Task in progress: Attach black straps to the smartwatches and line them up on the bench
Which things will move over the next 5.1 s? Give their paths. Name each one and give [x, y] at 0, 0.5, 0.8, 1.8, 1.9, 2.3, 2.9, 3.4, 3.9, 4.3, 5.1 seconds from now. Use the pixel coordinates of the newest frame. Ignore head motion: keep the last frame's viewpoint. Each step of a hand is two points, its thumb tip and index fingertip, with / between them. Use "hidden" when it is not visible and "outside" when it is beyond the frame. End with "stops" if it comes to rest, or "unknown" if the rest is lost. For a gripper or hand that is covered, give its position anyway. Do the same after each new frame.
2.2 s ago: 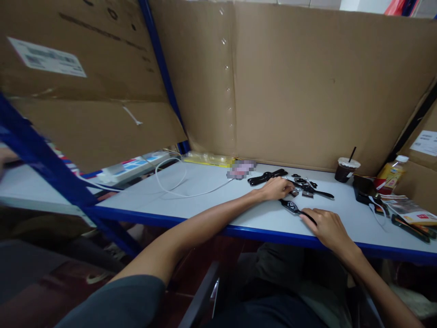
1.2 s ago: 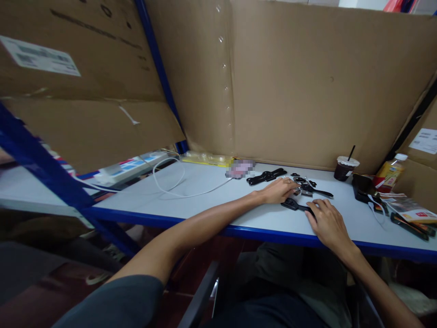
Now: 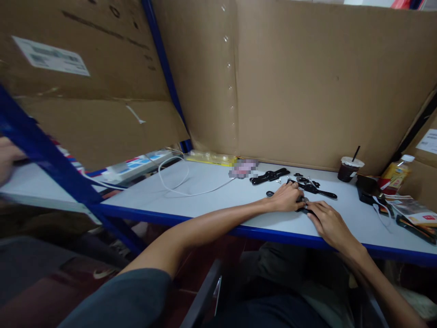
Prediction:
black smartwatch with straps: [300, 208] [296, 209] [291, 207] [293, 207] [294, 207] [295, 206] [296, 207] [293, 206] stops
small square silver watch part: [304, 200] [302, 199] [298, 191] stops
left hand: [304, 204]/[302, 198] [303, 207]/[303, 196] [297, 191]/[300, 189] [292, 198]/[296, 201] [294, 197]/[296, 201] [289, 212]/[295, 204] [291, 210]/[295, 203] [293, 203]/[292, 203] [284, 174]/[285, 177] [281, 184]/[286, 184] [282, 185]/[284, 185]
right hand: [309, 212]/[304, 208] [309, 213]/[305, 210] [310, 212]/[307, 211] [319, 214]/[309, 212] [317, 212]/[309, 211] [312, 211]/[308, 211] stops

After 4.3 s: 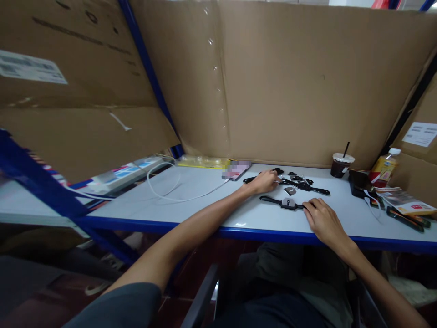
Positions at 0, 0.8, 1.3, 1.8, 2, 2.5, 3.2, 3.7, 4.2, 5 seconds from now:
left hand: [276, 183]/[281, 183] [276, 185]/[278, 184] [290, 195]/[289, 197] [289, 198]/[289, 200] [287, 193]/[287, 195] unknown

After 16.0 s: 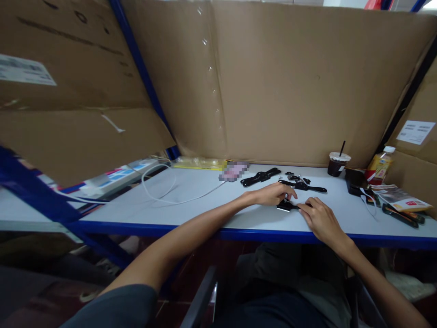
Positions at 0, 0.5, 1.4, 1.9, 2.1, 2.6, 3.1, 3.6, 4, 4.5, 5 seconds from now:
left hand: [280, 196]/[296, 201] [291, 199]/[282, 199] [283, 193]/[284, 200] [282, 195]/[283, 204] [281, 193]/[283, 200] [281, 194]/[282, 202] [281, 195]/[286, 205] [281, 194]/[288, 201] [276, 201]/[276, 201] [277, 206]/[275, 204] [282, 197]/[289, 200]

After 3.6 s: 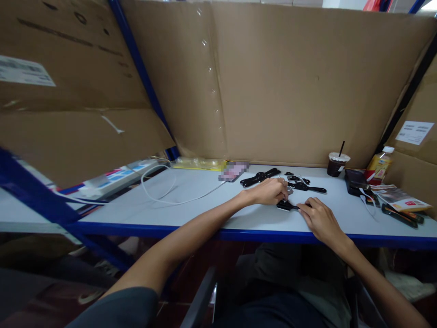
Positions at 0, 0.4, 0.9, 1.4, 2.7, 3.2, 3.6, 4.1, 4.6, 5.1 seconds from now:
left hand: [281, 194]/[288, 201] [276, 202]/[276, 202] [277, 206]/[275, 204] [282, 198]/[289, 200] [284, 197]/[289, 206] [283, 196]/[289, 205] [276, 188]/[284, 192] [291, 203]/[282, 203] stops

